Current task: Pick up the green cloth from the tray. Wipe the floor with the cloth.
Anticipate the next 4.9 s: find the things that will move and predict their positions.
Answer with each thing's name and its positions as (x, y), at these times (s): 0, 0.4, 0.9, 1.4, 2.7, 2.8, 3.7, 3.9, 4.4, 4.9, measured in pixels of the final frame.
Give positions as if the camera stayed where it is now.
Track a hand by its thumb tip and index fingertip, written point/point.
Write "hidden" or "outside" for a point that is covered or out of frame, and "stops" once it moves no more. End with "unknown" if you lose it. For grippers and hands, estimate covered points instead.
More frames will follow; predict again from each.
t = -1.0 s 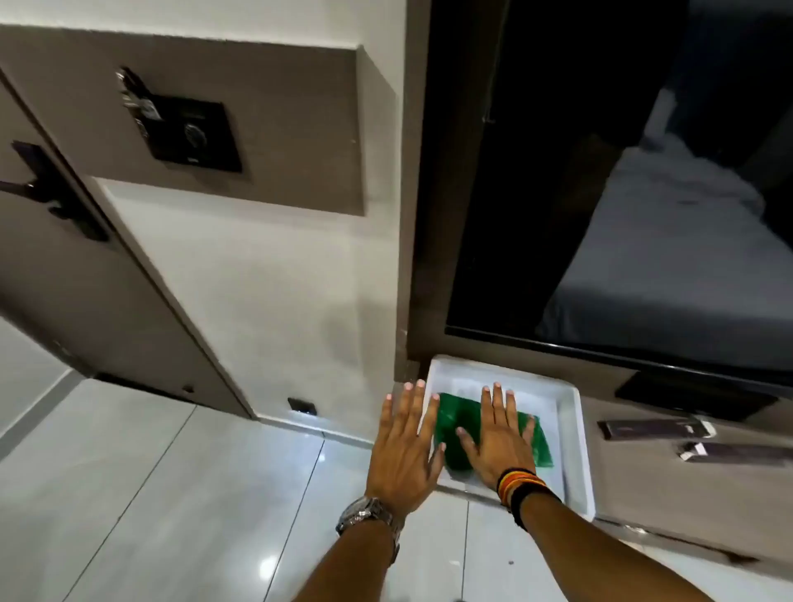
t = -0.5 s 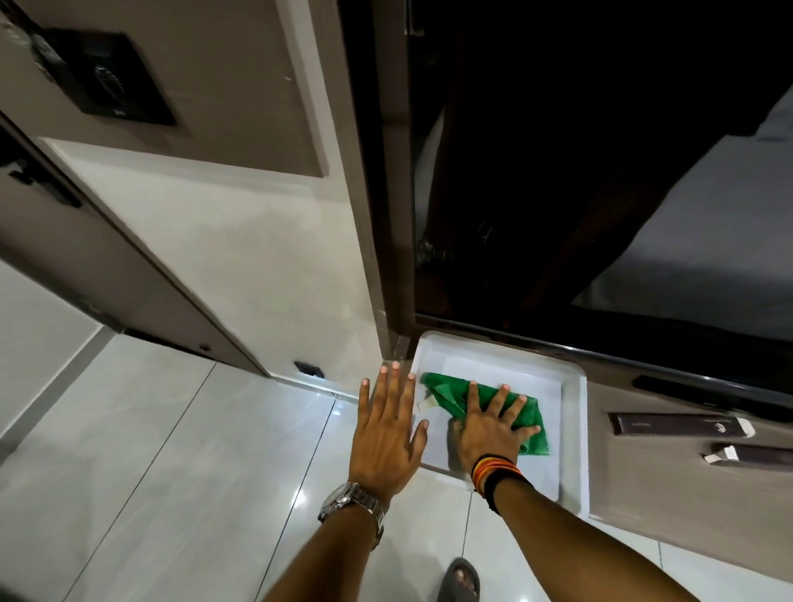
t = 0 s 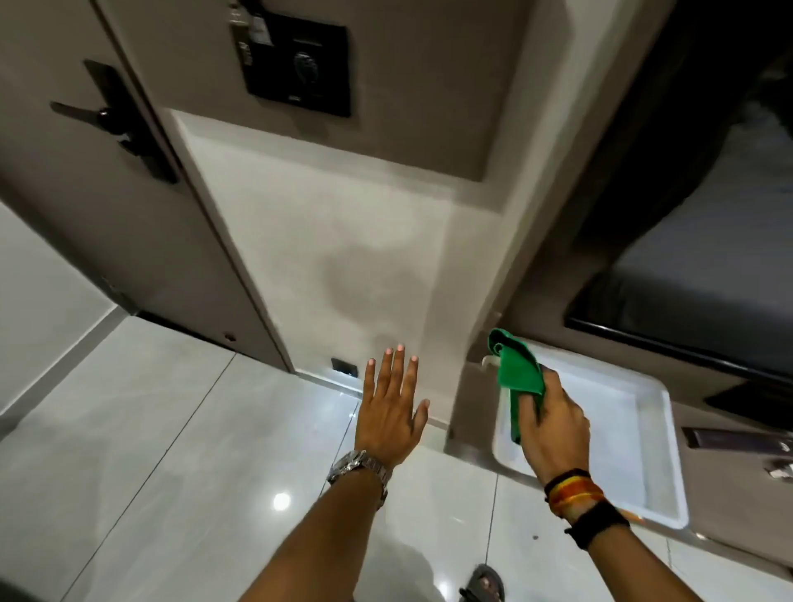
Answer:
green cloth: (519, 376) (363, 383) (369, 427) (363, 448) (325, 416) (317, 406) (359, 417) (365, 412) (326, 396) (305, 405)
left hand: (426, 398)/(413, 358) (325, 437)/(315, 410) (331, 472)/(318, 453) (332, 466)/(323, 450) (324, 452)/(314, 438) stops
right hand: (528, 392)/(532, 371) (372, 390)/(373, 372) (377, 436)/(380, 424) (357, 460)/(350, 446) (328, 425)/(317, 420) (317, 417)/(308, 407) (363, 423)/(360, 409) (361, 427)/(357, 411) (320, 405)/(314, 393) (301, 416)/(290, 410)

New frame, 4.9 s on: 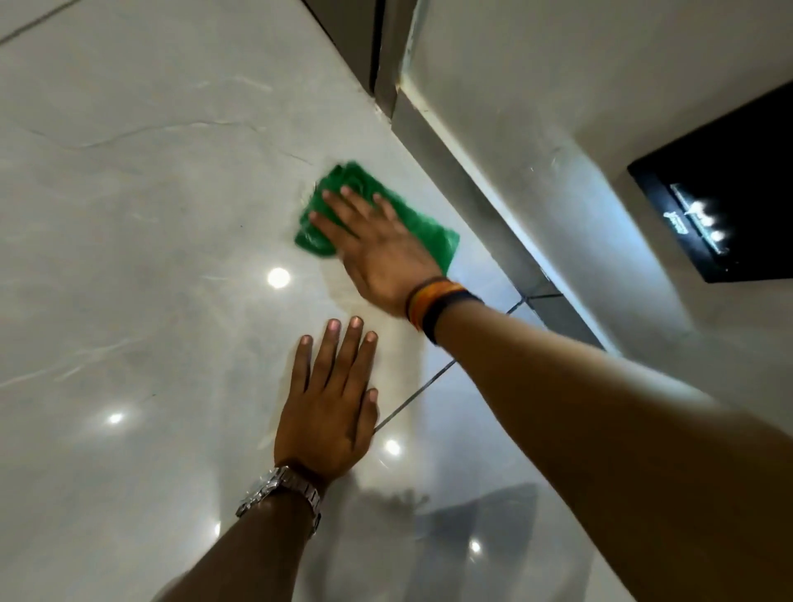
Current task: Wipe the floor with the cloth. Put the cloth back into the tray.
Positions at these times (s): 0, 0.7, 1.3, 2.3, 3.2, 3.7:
green cloth: (372, 221) (462, 256) (540, 361) outside hidden hidden
right hand: (346, 248)/(320, 207) (439, 274)/(433, 228) (511, 378)/(522, 332) outside unknown

